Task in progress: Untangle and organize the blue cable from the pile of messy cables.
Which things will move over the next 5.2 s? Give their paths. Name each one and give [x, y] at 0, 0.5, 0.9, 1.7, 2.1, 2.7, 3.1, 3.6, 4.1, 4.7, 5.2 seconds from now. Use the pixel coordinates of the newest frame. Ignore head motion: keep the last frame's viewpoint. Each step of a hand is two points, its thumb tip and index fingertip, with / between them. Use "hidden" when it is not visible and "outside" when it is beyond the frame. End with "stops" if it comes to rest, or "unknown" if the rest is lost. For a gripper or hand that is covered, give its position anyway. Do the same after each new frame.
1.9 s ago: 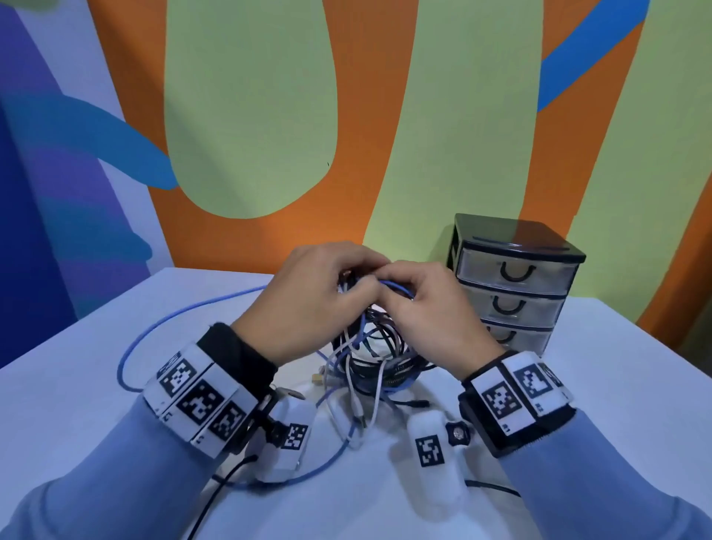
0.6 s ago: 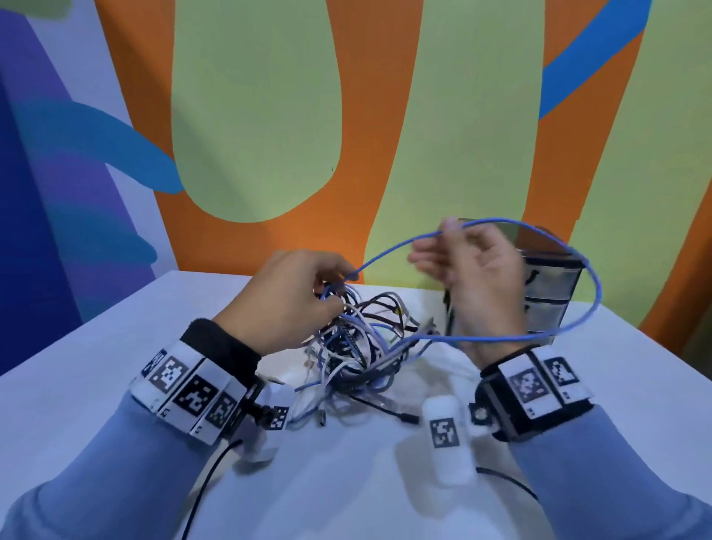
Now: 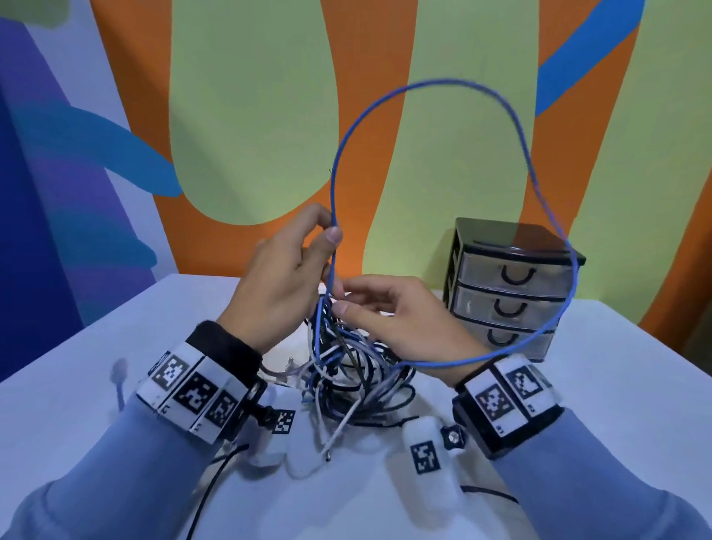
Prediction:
blue ethernet cable: [445, 82] [344, 232] [448, 228] [317, 236] [325, 202] [306, 232] [355, 264] [332, 339] [329, 355] [382, 319] [391, 287]
tangled bundle of cables: [356, 365] [361, 368] [335, 357] [339, 347] [343, 345] [361, 350] [355, 353] [353, 359] [359, 363] [360, 352] [375, 334]
left hand: [340, 228]/[336, 242] [368, 287]/[359, 266] [320, 306]/[305, 325] [276, 198]/[299, 235] [279, 202]/[285, 238] [212, 236]/[199, 267] [367, 278]/[372, 240] [350, 315]/[344, 321] [355, 317]/[351, 325] [361, 305]/[352, 312] [344, 251]/[339, 247]
right hand: [339, 308]/[329, 299] [378, 264]/[376, 269] [552, 209]/[547, 211] [345, 307]/[336, 308] [381, 265]/[370, 263] [397, 277]/[380, 279] [370, 286]/[358, 282] [405, 340]/[385, 351] [383, 341]/[361, 309] [372, 319]/[370, 299] [394, 294]/[389, 286]

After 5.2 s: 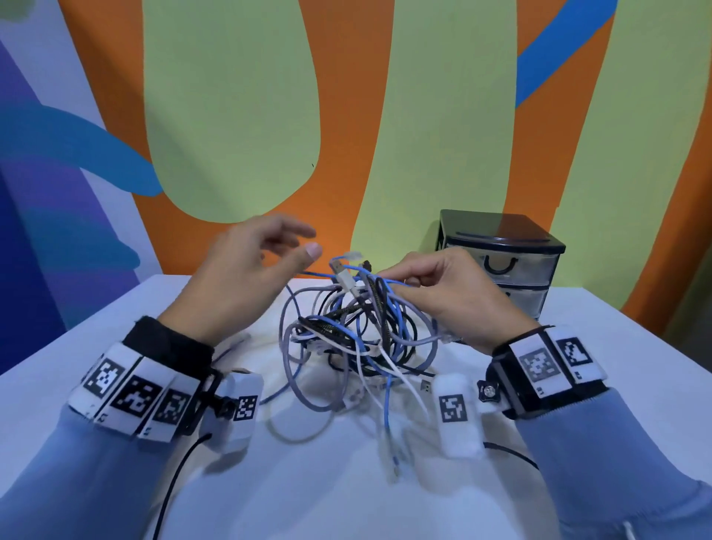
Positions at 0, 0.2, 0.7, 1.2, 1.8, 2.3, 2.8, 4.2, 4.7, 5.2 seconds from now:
blue ethernet cable: [373, 281] [372, 290] [429, 201] [353, 132] [270, 283] [481, 205] [488, 196] [314, 248] [368, 227] [378, 318]
tangled bundle of cables: [358, 328] [352, 327] [337, 323] [318, 320] [353, 332] [350, 345] [318, 328] [344, 328] [339, 333] [344, 355]
left hand: [323, 246]/[320, 242] [359, 248]/[363, 218] [352, 263]/[308, 294] [277, 205]/[277, 205] [336, 229]/[336, 221] [332, 290]/[332, 295] [270, 274]/[283, 268] [195, 164]/[225, 183] [280, 253]/[305, 243] [329, 290]/[309, 304]
right hand: [375, 288]/[371, 280] [362, 282]/[357, 280] [470, 212]/[467, 208] [436, 192]/[375, 222] [347, 263]/[360, 273] [419, 211]/[406, 227] [478, 187]/[462, 204] [370, 282]/[362, 288] [368, 294]/[379, 284] [357, 302]/[353, 278]

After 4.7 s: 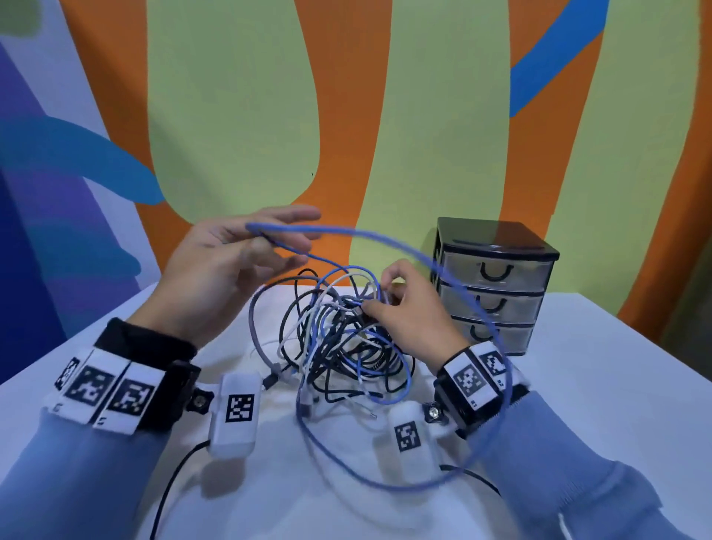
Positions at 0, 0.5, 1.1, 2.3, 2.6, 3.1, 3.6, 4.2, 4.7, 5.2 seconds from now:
blue ethernet cable: [367, 236] [377, 325] [359, 325] [350, 253] [354, 268] [334, 427] [285, 411] [294, 297] [314, 311] [258, 338]
tangled bundle of cables: [339, 340] [344, 361] [325, 355] [300, 331] [304, 331] [323, 341] [359, 319] [389, 325] [375, 325] [377, 329]
left hand: [282, 261]/[306, 252] [329, 298]/[309, 311] [306, 267]/[309, 273] [254, 246]/[256, 251] [273, 276]/[265, 259] [321, 303]/[351, 271] [236, 215]/[228, 180] [264, 257]/[268, 225] [296, 226]/[297, 240] [227, 274]/[209, 299]
right hand: [367, 301]/[378, 291] [357, 309]/[353, 285] [371, 320]/[369, 332] [405, 254]/[430, 281] [415, 277]/[404, 255] [333, 319]/[325, 299] [375, 288]/[382, 290] [376, 268]/[369, 271] [386, 292]/[368, 289] [365, 326]/[377, 306]

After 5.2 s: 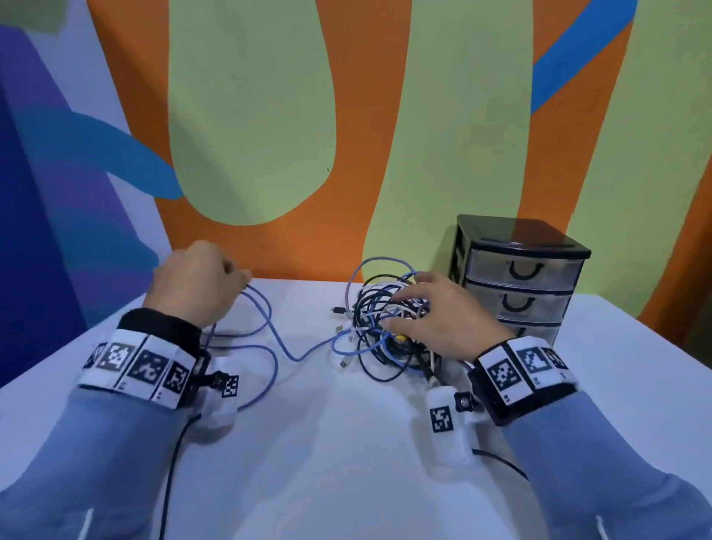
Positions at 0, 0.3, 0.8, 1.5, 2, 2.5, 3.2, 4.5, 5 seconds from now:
blue ethernet cable: [273, 331] [290, 359] [297, 368] [263, 286] [265, 293] [290, 361] [282, 357] [316, 277] [383, 214]
tangled bundle of cables: [392, 325] [390, 325] [390, 275] [402, 295] [402, 292] [385, 298] [403, 308] [375, 326] [375, 326]
left hand: [244, 267]/[226, 291] [269, 289]/[311, 298] [336, 314]/[320, 323] [148, 195]/[176, 212] [168, 227]/[169, 213] [305, 284]/[332, 277] [188, 216]/[195, 223] [332, 253]/[329, 255] [359, 277]/[360, 292]
right hand: [379, 322]/[391, 302] [379, 349]/[400, 326] [406, 291]/[424, 286] [401, 276]/[440, 293] [418, 282]/[444, 283] [397, 279]/[430, 281] [422, 280]/[416, 254] [360, 265]/[343, 290] [446, 192]/[420, 167]

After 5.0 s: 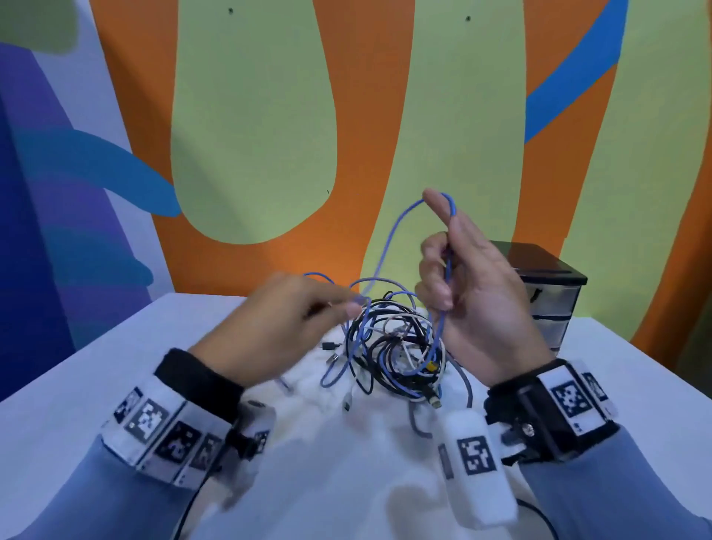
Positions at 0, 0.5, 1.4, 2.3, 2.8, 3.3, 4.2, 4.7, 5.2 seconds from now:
blue ethernet cable: [389, 243] [347, 270] [339, 286] [357, 295] [400, 294] [358, 333] [397, 281] [372, 316] [364, 298]
left hand: [363, 303]/[363, 318] [318, 250]/[301, 265] [282, 233]/[274, 254] [299, 241]/[281, 252] [404, 356]/[379, 370] [320, 260]/[332, 263] [225, 197]/[224, 213] [340, 281]/[345, 295] [367, 310]/[360, 295]
right hand: [450, 221]/[423, 196] [379, 281]/[347, 279] [371, 291]/[338, 294] [370, 287]/[327, 300] [390, 265]/[383, 273] [380, 274]/[390, 309] [448, 244]/[441, 280] [401, 253]/[407, 286] [400, 259]/[389, 299]

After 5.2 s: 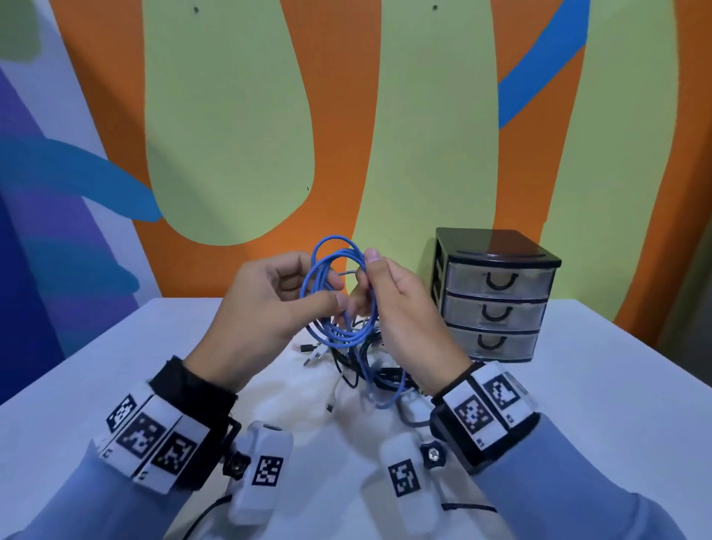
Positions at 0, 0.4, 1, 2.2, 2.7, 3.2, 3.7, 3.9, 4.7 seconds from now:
blue ethernet cable: [339, 292] [349, 303] [378, 272] [348, 276] [334, 280] [369, 291] [363, 301] [358, 305] [340, 299]
left hand: [343, 303]/[334, 289] [347, 311]/[352, 311] [301, 258]/[317, 269] [298, 275]/[291, 245] [326, 273]/[333, 276] [329, 278]/[328, 271] [374, 350]/[376, 335] [366, 346]/[342, 295] [353, 311]/[357, 316]
right hand: [374, 252]/[364, 292] [370, 255]/[363, 294] [423, 245]/[406, 272] [370, 270]/[365, 295] [358, 276]/[355, 297] [403, 252]/[399, 261] [368, 258]/[339, 261] [360, 261]/[332, 264] [349, 263]/[314, 279]

